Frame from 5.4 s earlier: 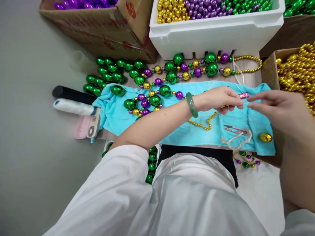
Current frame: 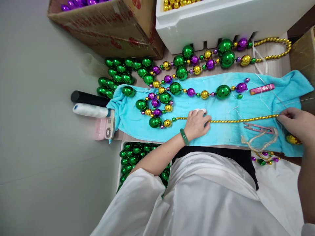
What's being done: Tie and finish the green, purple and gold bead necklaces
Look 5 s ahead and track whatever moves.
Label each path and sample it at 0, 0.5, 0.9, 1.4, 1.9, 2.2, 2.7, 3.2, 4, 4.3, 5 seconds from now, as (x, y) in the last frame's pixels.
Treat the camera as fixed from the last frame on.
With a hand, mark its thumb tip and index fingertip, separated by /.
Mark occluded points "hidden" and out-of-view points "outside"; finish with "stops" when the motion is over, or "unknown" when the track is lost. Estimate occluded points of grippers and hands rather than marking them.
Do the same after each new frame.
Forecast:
green, purple and gold bead necklace: (165, 105) (165, 104) (166, 103) (165, 103) (166, 102) (166, 102) (167, 101) (168, 101) (169, 99) stops
left hand: (208, 123)/(209, 120) (213, 125)/(214, 119) (214, 123)/(214, 121) (220, 123)/(220, 121) (225, 123)/(225, 119) (225, 122)/(225, 120) (231, 122)/(231, 120) (238, 122)/(237, 119) (245, 121)/(242, 117) (243, 120)/(242, 119) (231, 109)/(227, 111)
right hand: (278, 118)/(280, 119) (278, 118)/(280, 119) (278, 118)/(280, 119) (278, 118)/(281, 119) (279, 117)/(281, 119) (278, 117)/(281, 118) (279, 117)/(281, 118) (279, 117)/(281, 118) (279, 116)/(280, 118) (282, 116)/(281, 117) (267, 116)/(266, 119)

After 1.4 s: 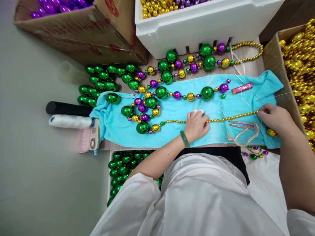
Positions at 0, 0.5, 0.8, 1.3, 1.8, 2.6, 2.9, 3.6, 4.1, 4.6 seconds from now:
green, purple and gold bead necklace: (152, 108) (152, 107) (152, 107) (153, 106) (154, 106) (155, 104) (154, 103) (153, 102) (150, 99) (150, 101)
short strand of small gold beads: hidden hidden hidden hidden hidden hidden hidden (241, 113) (262, 113) (263, 110)
left hand: (207, 123)/(208, 121) (212, 123)/(212, 119) (213, 122)/(212, 120) (218, 122)/(218, 120) (224, 121)/(223, 118) (230, 119)/(228, 116) (228, 119)/(227, 118) (213, 109)/(210, 112) (169, 105)/(166, 109) unknown
right hand: (259, 114)/(261, 115) (259, 114)/(262, 115) (259, 113)/(261, 115) (260, 113)/(261, 114) (260, 113)/(261, 114) (260, 113)/(261, 114) (262, 112)/(261, 114) (246, 113)/(246, 117) (257, 105)/(258, 105) (264, 98)/(264, 101)

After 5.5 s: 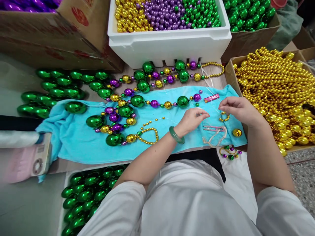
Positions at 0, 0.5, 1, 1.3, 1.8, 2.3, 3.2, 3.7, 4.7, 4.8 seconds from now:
pink thread snips with cord loop: (214, 128) (210, 128) (221, 126) (237, 119) (203, 129) (202, 125) (201, 124) (219, 121) (220, 126) (223, 127)
left hand: (208, 116)/(210, 117) (199, 117)/(201, 116) (191, 117)/(195, 108) (195, 119)/(199, 110) (193, 114)/(194, 105) (195, 116)/(194, 107) (196, 120)/(194, 107) (192, 120)/(192, 109) stops
right hand: (219, 108)/(221, 110) (214, 129)/(212, 127) (224, 126)/(223, 126) (236, 122)/(238, 123) (203, 125)/(199, 129) (201, 126)/(198, 127) (200, 124)/(197, 126) (214, 121)/(214, 122) (211, 111)/(212, 113) (228, 102)/(229, 101)

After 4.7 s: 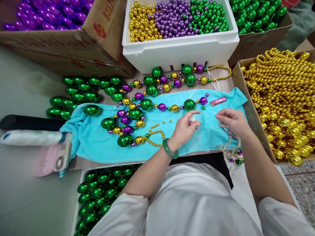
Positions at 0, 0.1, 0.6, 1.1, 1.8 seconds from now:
left hand: (200, 124)/(201, 113) (200, 124)/(200, 113) (203, 118)/(205, 112) (190, 134)/(192, 135) (169, 119)/(171, 118)
right hand: (218, 115)/(219, 116) (236, 105)/(237, 104) (203, 137)/(198, 123) (194, 123)/(193, 125) (231, 101)/(230, 101)

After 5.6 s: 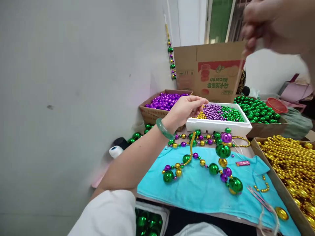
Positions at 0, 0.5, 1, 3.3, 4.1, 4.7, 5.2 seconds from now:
green, purple and gold bead necklace: (209, 165) (213, 162) (214, 163) (224, 153) (207, 178) (208, 183) (207, 176)
left hand: (207, 102)/(209, 105) (223, 117)/(227, 119) (225, 126)/(225, 129) (204, 156)/(204, 163) (185, 137)/(185, 139) (198, 116)/(197, 121) (213, 126)/(216, 128)

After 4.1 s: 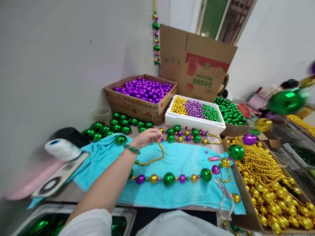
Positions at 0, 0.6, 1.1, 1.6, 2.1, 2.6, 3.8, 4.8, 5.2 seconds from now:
green, purple and gold bead necklace: (182, 178) (184, 188) (184, 179) (192, 175) (195, 174) (197, 170) stops
pink thread snips with cord loop: (223, 189) (223, 189) (223, 189) (223, 189) (226, 183) (212, 174) (216, 166) (211, 168) (225, 175)
left hand: (164, 135)/(163, 137) (181, 115)/(180, 120) (195, 127)/(198, 129) (198, 157)/(197, 159) (203, 165)/(202, 168) (203, 160)/(201, 163) (202, 166)/(199, 169) (197, 164)/(194, 168) (200, 165)/(198, 169)

